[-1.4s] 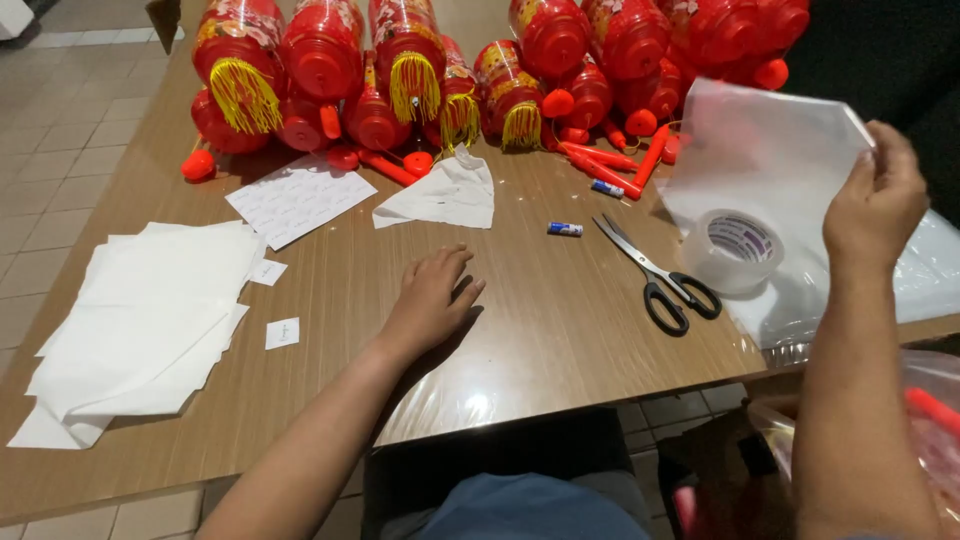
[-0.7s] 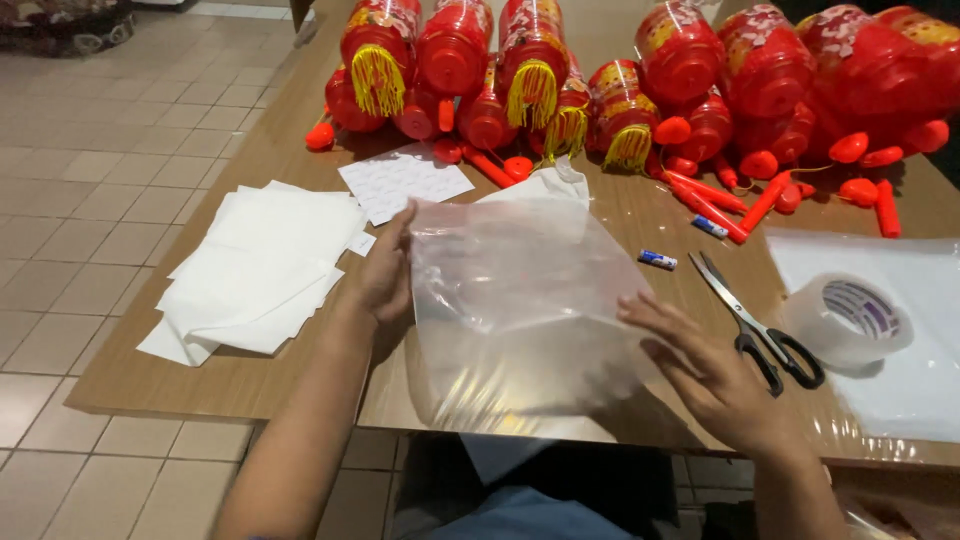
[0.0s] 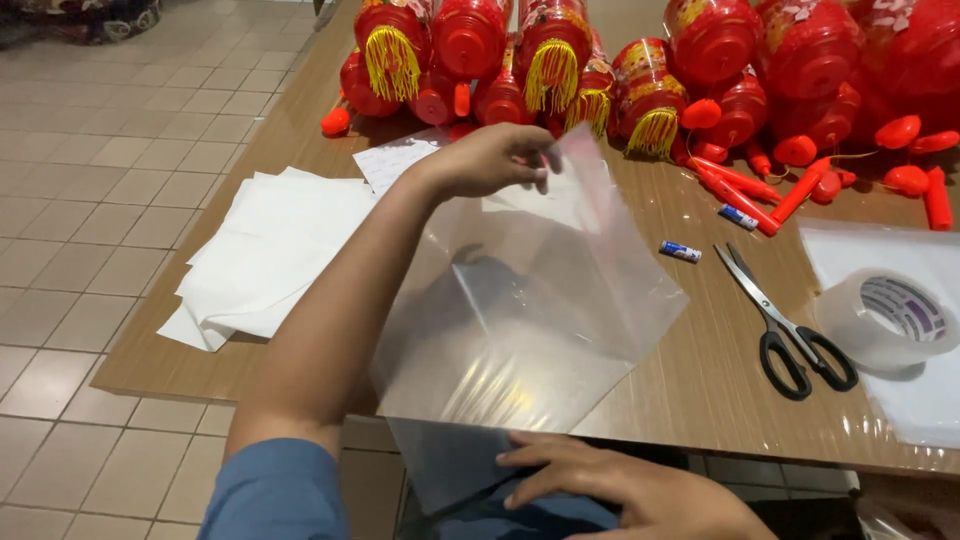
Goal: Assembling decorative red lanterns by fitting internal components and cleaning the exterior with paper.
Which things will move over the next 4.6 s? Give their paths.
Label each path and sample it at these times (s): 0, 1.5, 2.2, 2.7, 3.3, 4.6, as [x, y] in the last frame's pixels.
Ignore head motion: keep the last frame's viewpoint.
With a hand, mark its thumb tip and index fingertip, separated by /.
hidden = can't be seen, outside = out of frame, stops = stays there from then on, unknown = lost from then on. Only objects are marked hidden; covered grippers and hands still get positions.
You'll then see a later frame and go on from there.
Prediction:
clear plastic bag: [525, 307] [575, 360] stops
stack of white tissues: [270, 255] [245, 257] [209, 249] [230, 265] [209, 291] [209, 291]
printed label sheet: [390, 162] [390, 162] [390, 162] [390, 162] [421, 146] [227, 237]
left hand: [541, 175]/[556, 177] [368, 228]/[344, 192] [244, 217]/[260, 227] [366, 224]/[339, 191] [384, 174]/[388, 183] [357, 208]/[350, 207]
right hand: [573, 539]/[516, 502] [615, 392]/[601, 333] [613, 393]/[599, 334] stops

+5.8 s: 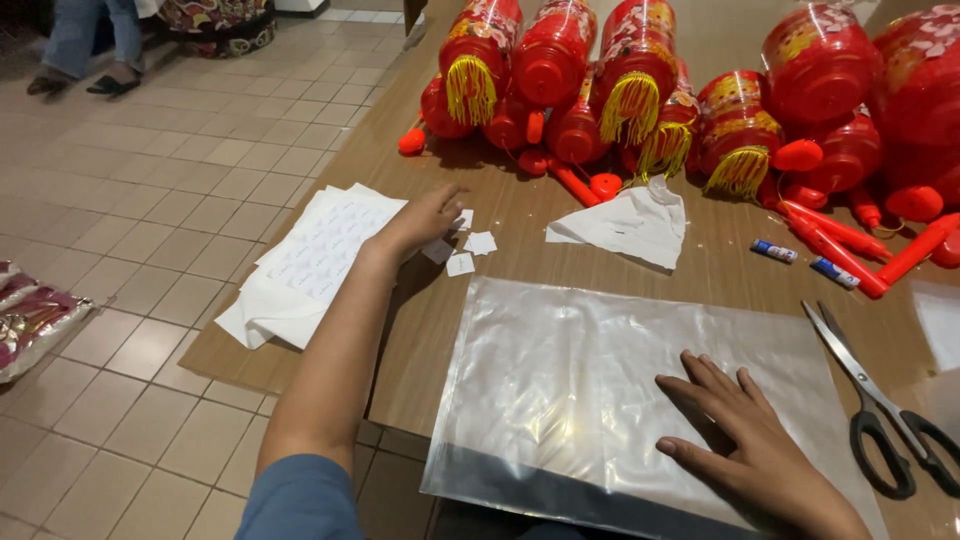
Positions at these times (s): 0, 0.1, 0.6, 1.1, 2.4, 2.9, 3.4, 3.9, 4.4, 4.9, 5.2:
small white square label: [461, 264] [461, 264] [463, 260] hidden [470, 244] stops
red lantern with yellow tassel: [638, 63] [638, 63] [638, 63] [638, 63] [625, 49] outside outside [721, 195] [691, 230] [706, 248] [706, 248]
red lantern handle tube: hidden hidden hidden hidden hidden [603, 33] [591, 110] [513, 275] [553, 254] [592, 300] [562, 325]
left hand: [461, 201]/[470, 191] [462, 238]/[453, 239] [457, 263]/[452, 201] [512, 250]/[517, 214] [573, 291]/[581, 294] [565, 285]/[573, 290] [545, 239]/[534, 210] [544, 248]/[540, 249] [560, 269]/[557, 248] [588, 321]/[580, 301] [609, 314]/[595, 321]
right hand: [664, 446]/[656, 380] [663, 446]/[655, 380] [664, 443]/[657, 378] [668, 430]/[659, 372] [603, 50]/[682, 40] outside outside [803, 219]/[815, 175] [710, 268]/[749, 215] [596, 265]/[596, 313] [600, 271]/[609, 317]

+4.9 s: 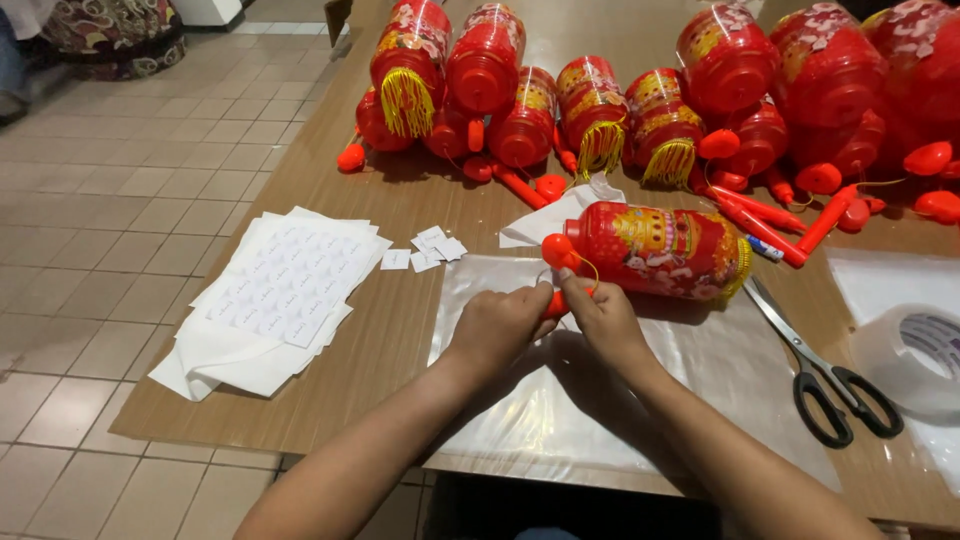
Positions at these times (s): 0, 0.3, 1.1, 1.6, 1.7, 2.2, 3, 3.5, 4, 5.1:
red lantern with yellow tassel: [660, 252] [660, 252] [660, 252] [660, 252] [660, 252] [660, 252] [660, 252] [660, 252] [577, 253] [566, 229]
red lantern handle tube: [552, 305] [526, 334] [562, 306] [524, 327] [521, 328] [553, 306] [488, 289] [471, 276] [469, 271] [549, 320]
red handle cap on cord: [570, 288] [573, 295] [588, 287] [579, 297] [578, 299] [590, 292] [591, 304] [548, 349] [548, 349] hidden
blue and white battery: [706, 234] [706, 234] [706, 234] [706, 234] [706, 234] [706, 234] [706, 234] [706, 234] [706, 234] [650, 240]
left hand: [550, 325]/[541, 306] [571, 317]/[558, 325] [578, 330]/[573, 293] [545, 302]/[570, 305] [540, 301]/[563, 314] [570, 319]/[569, 290] [498, 252]/[521, 253] [480, 240]/[499, 235] [476, 241]/[485, 234] [562, 340]/[579, 310]
right hand: [552, 269]/[558, 317] [557, 275]/[570, 319] [585, 265]/[578, 307] [565, 275]/[578, 319] [559, 278]/[573, 319] [572, 265]/[583, 315] [581, 300]/[584, 304] [633, 277]/[640, 272] [600, 285]/[628, 213] [653, 251]/[654, 231]

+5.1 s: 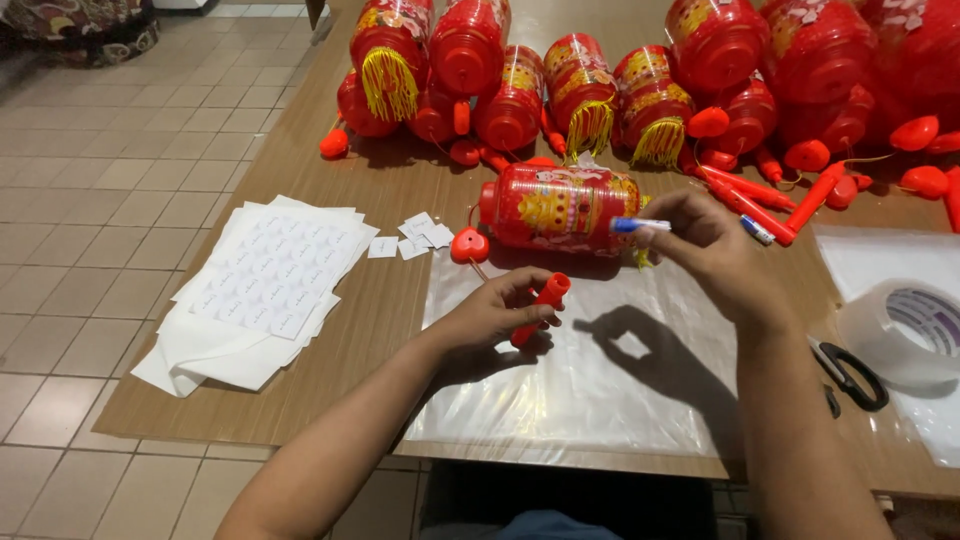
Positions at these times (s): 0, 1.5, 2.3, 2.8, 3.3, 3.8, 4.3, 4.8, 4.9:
red lantern handle tube: [540, 309] [546, 311] [550, 319] [536, 296] [462, 239] [524, 302] stops
red handle cap on cord: hidden hidden hidden hidden [507, 298] [551, 246] [551, 249] [551, 256] [552, 257]
blue and white battery: [756, 229] [739, 233] [584, 284] [541, 263] [447, 190] [542, 259] hidden hidden hidden
left hand: [553, 329]/[570, 298] [549, 318]/[561, 292] [558, 324]/[575, 296] [544, 300]/[553, 268] [467, 225]/[463, 198] [542, 299]/[546, 266] stops
right hand: [644, 236]/[644, 216] [744, 238]/[744, 232] [589, 295]/[575, 284] [580, 237]/[564, 227] [514, 307]/[508, 286] [568, 241]/[562, 231] [555, 252]/[554, 233] [552, 265]/[558, 244] [550, 267]/[557, 249]

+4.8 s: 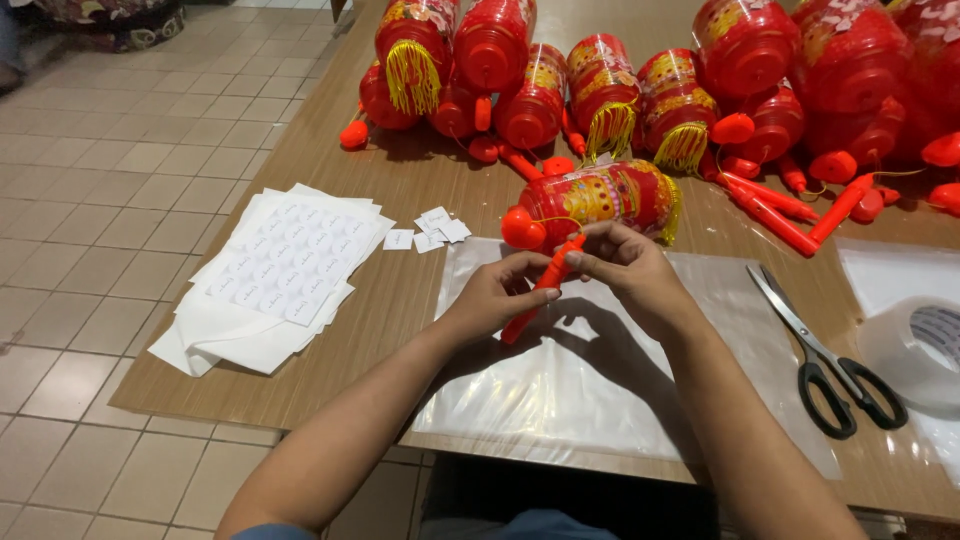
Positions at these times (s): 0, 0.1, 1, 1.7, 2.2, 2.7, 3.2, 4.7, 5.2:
red lantern handle tube: [537, 295] [536, 296] [549, 299] [543, 272] [532, 262] [530, 255] [535, 252] [540, 253] [527, 248]
red handle cap on cord: [571, 249] [572, 250] [582, 259] [532, 223] [497, 231] [492, 229] stops
left hand: [559, 297]/[561, 267] [558, 296]/[559, 269] [561, 308]/[554, 289] [542, 266]/[522, 223] [517, 233]/[511, 233] [510, 228]/[509, 230] [510, 230]/[510, 228] [515, 231]/[521, 220] [507, 231]/[518, 220]
right hand: [569, 261]/[575, 239] [566, 262]/[574, 244] [548, 251]/[580, 266] [537, 295]/[562, 255] [540, 295]/[545, 267] [539, 276]/[529, 264] [542, 271]/[546, 246] [551, 267]/[554, 269] [563, 253]/[557, 276]

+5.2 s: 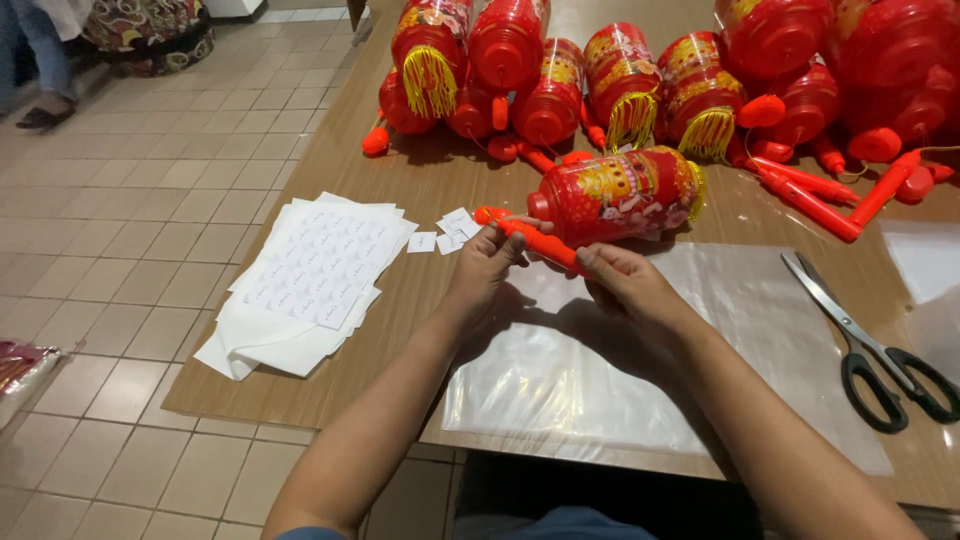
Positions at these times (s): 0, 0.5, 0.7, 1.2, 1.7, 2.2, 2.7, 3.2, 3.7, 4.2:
red lantern handle tube: [546, 246] [553, 254] [561, 250] [556, 252] [555, 252] [555, 256] [560, 264] [552, 255] stops
red handle cap on cord: [507, 225] [508, 223] [507, 222] [508, 225] [509, 229] [522, 225] stops
right hand: [583, 249]/[577, 273] [579, 242]/[573, 292] [566, 270]/[574, 255] [567, 273]/[569, 260] [561, 274]/[562, 262] [555, 281]/[559, 281] [562, 257]/[547, 278] [565, 262]/[547, 260] [562, 262]/[548, 266] [560, 266]/[546, 270]

